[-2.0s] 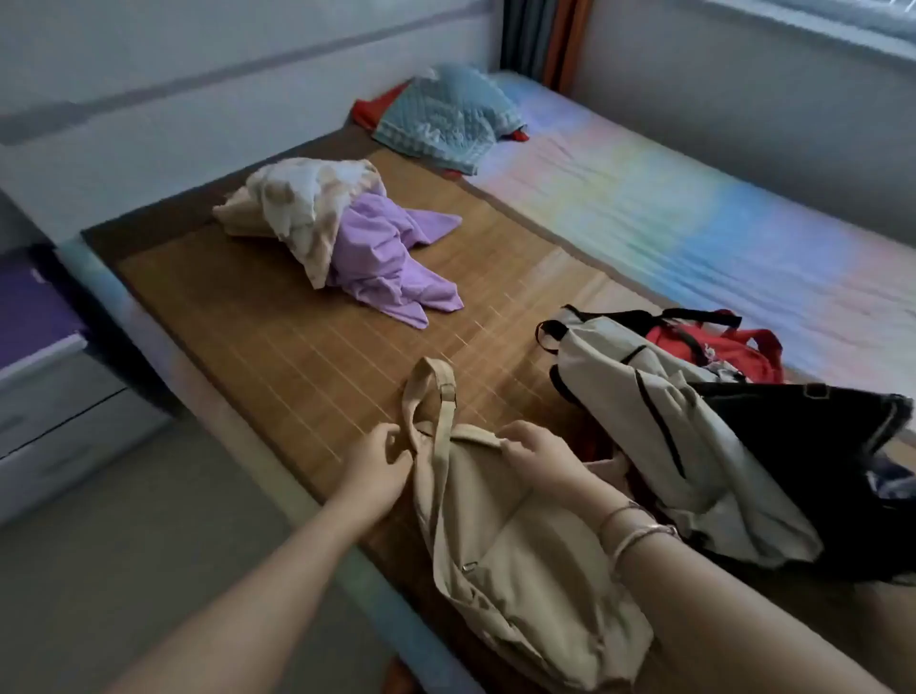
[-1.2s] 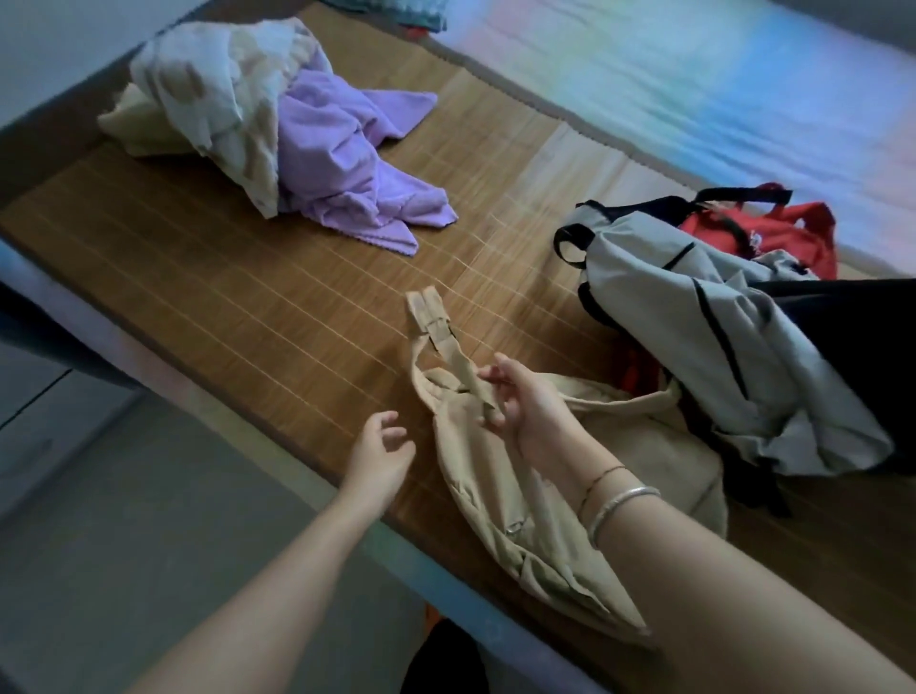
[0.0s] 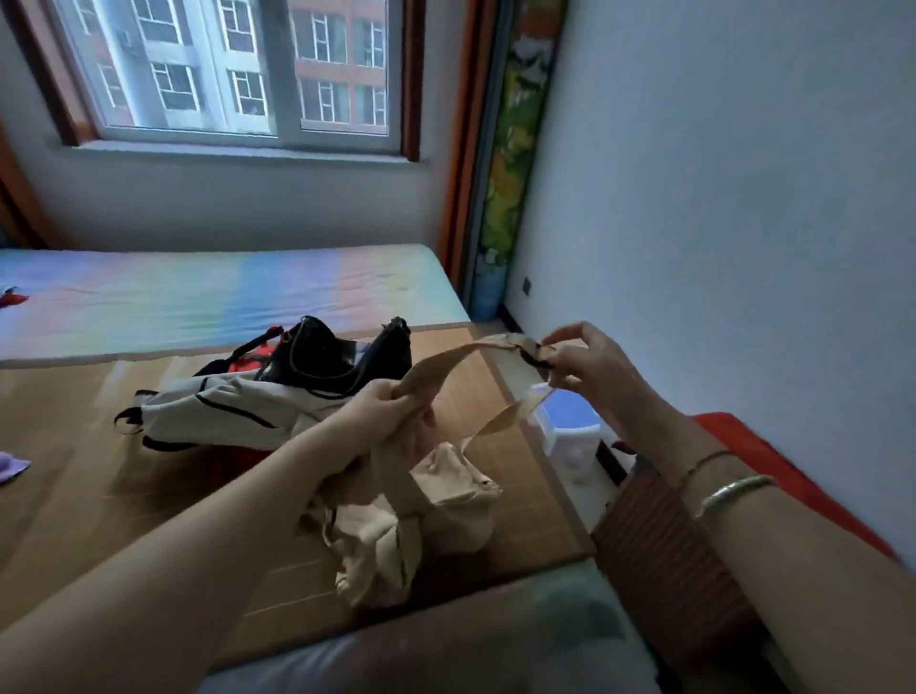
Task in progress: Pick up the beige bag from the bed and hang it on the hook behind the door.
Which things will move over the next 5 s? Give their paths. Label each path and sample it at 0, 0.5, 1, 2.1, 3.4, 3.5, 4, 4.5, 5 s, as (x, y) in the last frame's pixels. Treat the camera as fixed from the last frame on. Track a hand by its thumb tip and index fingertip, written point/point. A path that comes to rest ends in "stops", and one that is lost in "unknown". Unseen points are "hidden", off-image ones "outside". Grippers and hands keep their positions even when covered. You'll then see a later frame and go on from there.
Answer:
beige canvas bag: (405, 522) (700, 626) outside hidden hidden hidden hidden hidden hidden
left hand: (437, 388)/(430, 427) outside unknown
right hand: (545, 353)/(542, 346) outside unknown

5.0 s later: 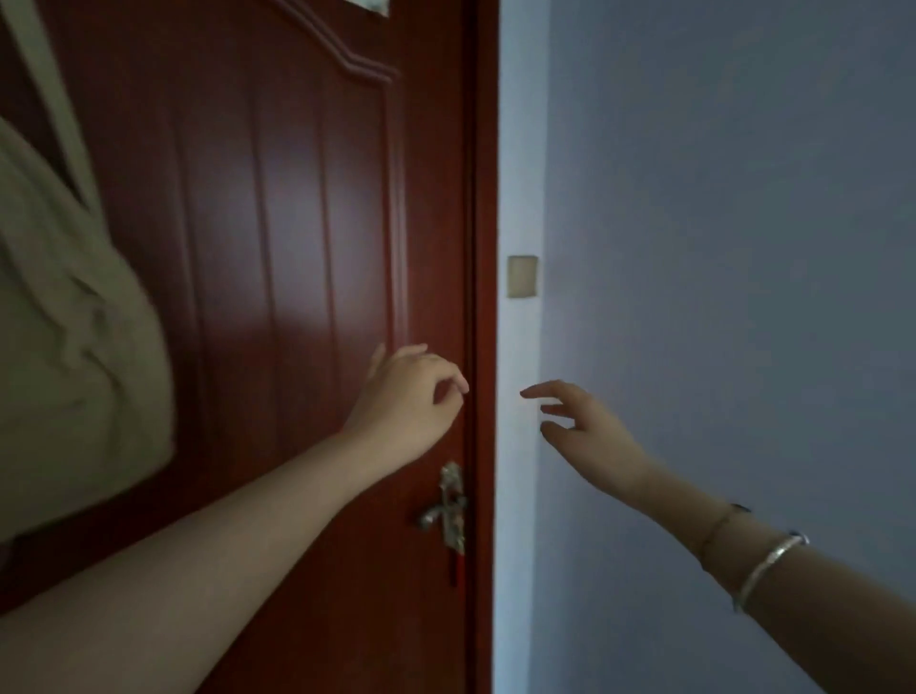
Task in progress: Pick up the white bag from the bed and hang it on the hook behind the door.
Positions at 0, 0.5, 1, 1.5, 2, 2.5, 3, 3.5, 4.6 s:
left hand: (453, 379)/(470, 381) outside outside unknown
right hand: (547, 421)/(516, 393) outside outside unknown

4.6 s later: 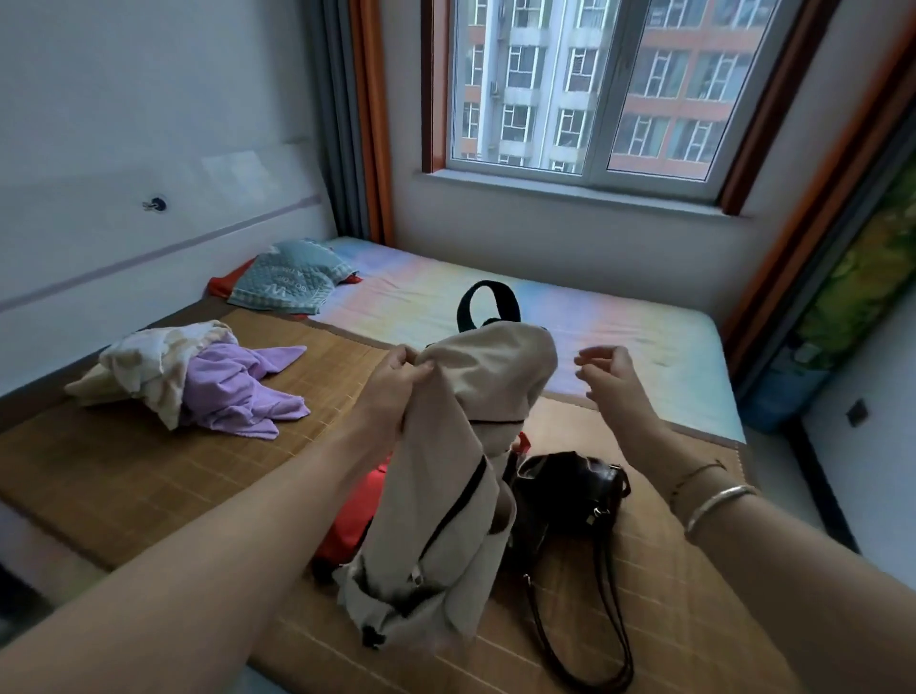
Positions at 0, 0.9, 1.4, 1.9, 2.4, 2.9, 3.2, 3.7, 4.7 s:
white backpack with black trim: (444, 479) outside hidden hidden hidden hidden hidden hidden hidden
left hand: (439, 361)/(427, 370) outside unknown

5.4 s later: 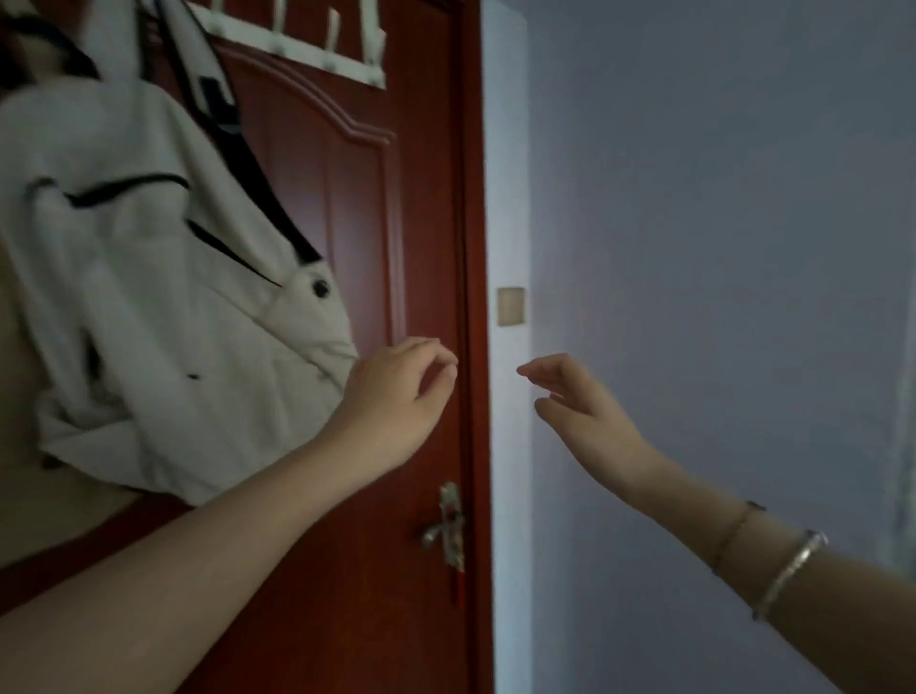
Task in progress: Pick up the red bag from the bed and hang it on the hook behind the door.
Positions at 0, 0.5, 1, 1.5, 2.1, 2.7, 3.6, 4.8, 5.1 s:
left hand: (451, 367)/(456, 367) outside outside outside unknown
right hand: (540, 402)/(515, 375) outside outside unknown

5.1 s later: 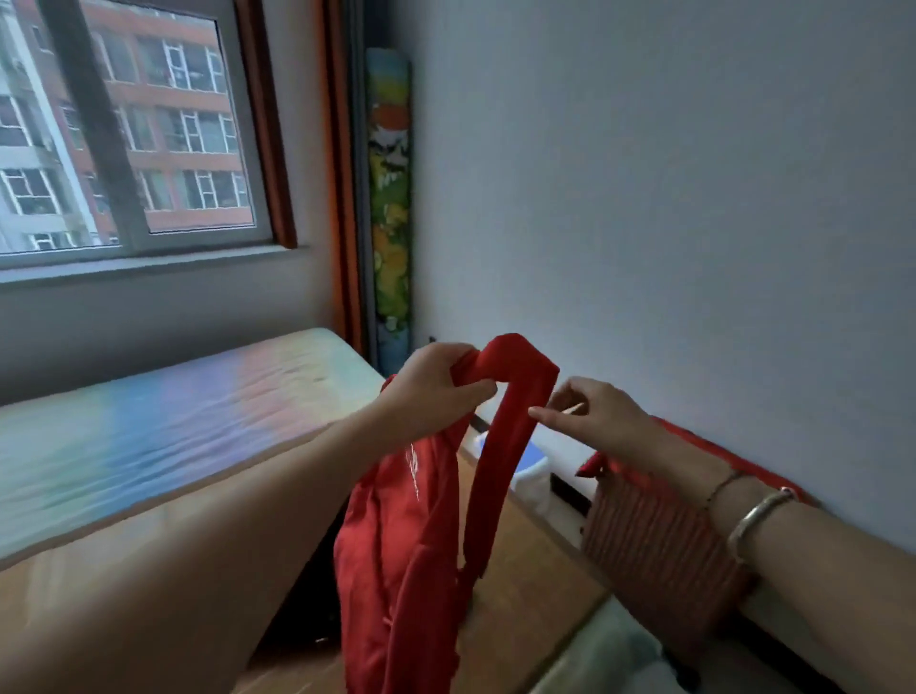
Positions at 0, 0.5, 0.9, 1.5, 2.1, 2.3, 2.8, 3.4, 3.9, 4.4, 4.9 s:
red backpack: (404, 558) outside outside hidden hidden hidden hidden hidden hidden hidden hidden
left hand: (488, 384)/(479, 389) outside outside unknown
right hand: (529, 411)/(544, 415) outside outside unknown

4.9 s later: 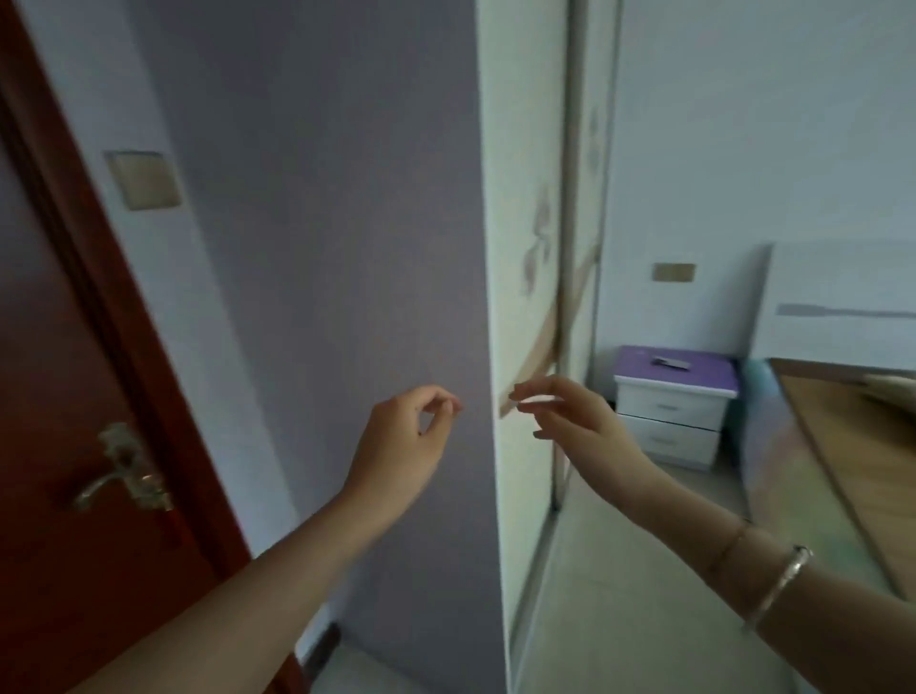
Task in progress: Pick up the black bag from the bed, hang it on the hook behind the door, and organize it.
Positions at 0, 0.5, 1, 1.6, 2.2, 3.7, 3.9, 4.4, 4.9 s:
left hand: (445, 402)/(461, 411) (913, 450)/outside outside outside outside unknown
right hand: (540, 416)/(509, 400) outside outside outside outside unknown

